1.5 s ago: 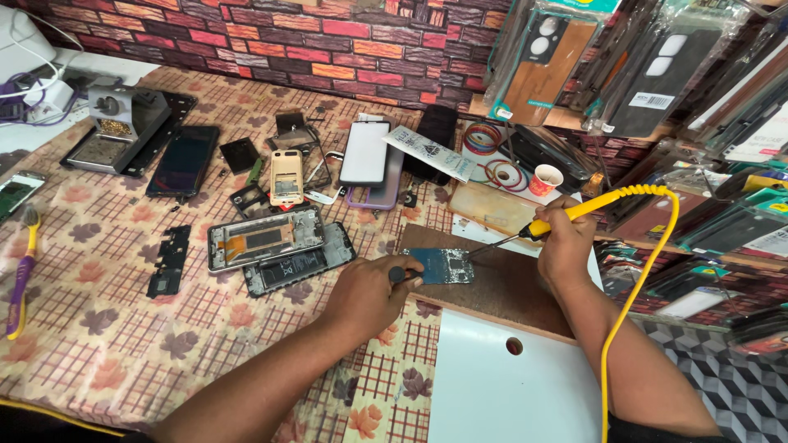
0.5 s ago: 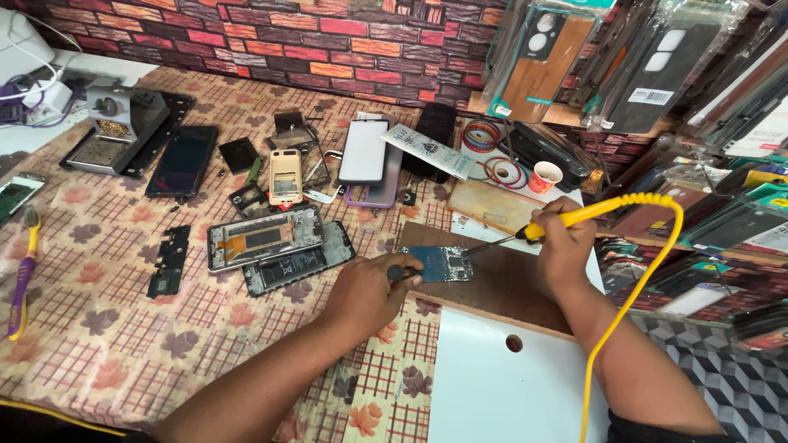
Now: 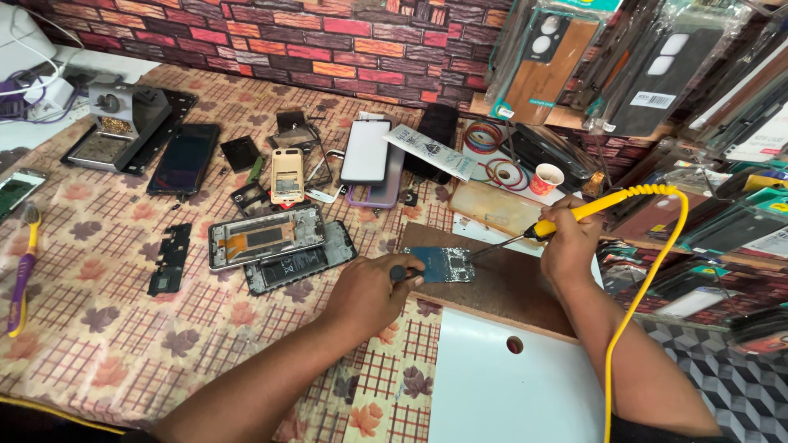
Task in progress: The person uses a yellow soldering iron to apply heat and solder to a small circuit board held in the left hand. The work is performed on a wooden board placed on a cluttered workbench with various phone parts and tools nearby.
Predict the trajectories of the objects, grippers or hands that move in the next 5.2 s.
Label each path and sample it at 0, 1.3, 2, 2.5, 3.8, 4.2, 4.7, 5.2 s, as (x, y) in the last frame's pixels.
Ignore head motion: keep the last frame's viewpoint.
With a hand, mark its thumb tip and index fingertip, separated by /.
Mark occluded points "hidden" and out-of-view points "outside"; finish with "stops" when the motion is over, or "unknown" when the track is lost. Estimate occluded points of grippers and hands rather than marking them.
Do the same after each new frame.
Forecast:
yellow soldering iron: (564, 219) (559, 226) (562, 224) (542, 264) (564, 216) (562, 219) (541, 261) (565, 215)
right hand: (552, 211)/(551, 220) (541, 218)/(542, 228) (547, 217)/(547, 225) (515, 249)/(529, 260) (551, 211)/(547, 218) (549, 214)/(547, 219) (515, 248)/(530, 257) (553, 208)/(552, 215)

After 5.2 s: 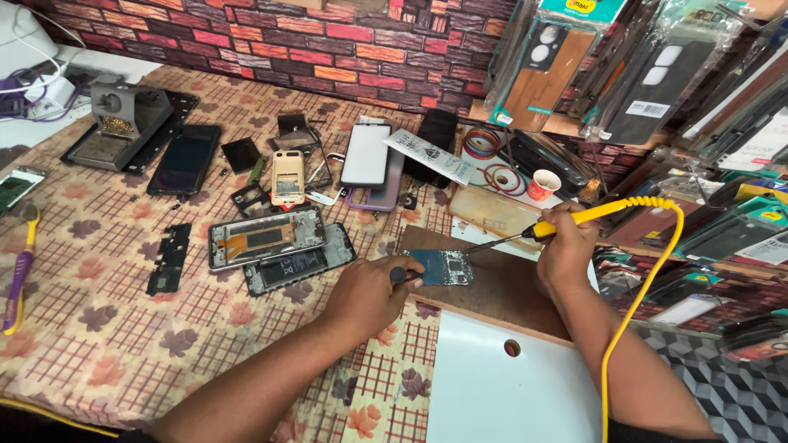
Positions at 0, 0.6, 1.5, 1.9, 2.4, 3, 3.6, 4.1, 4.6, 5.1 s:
yellow soldering iron: (564, 221) (560, 223) (546, 248) (559, 226) (557, 227) (549, 244) (565, 219) (564, 220) stops
right hand: (553, 214)/(551, 221) (548, 217)/(545, 222) (526, 238)/(532, 249) (547, 220)/(543, 227) (546, 221)/(543, 228) (530, 237)/(535, 246) (555, 212)/(554, 217) (551, 212)/(548, 218) (548, 214)/(544, 219) (547, 219)/(542, 222)

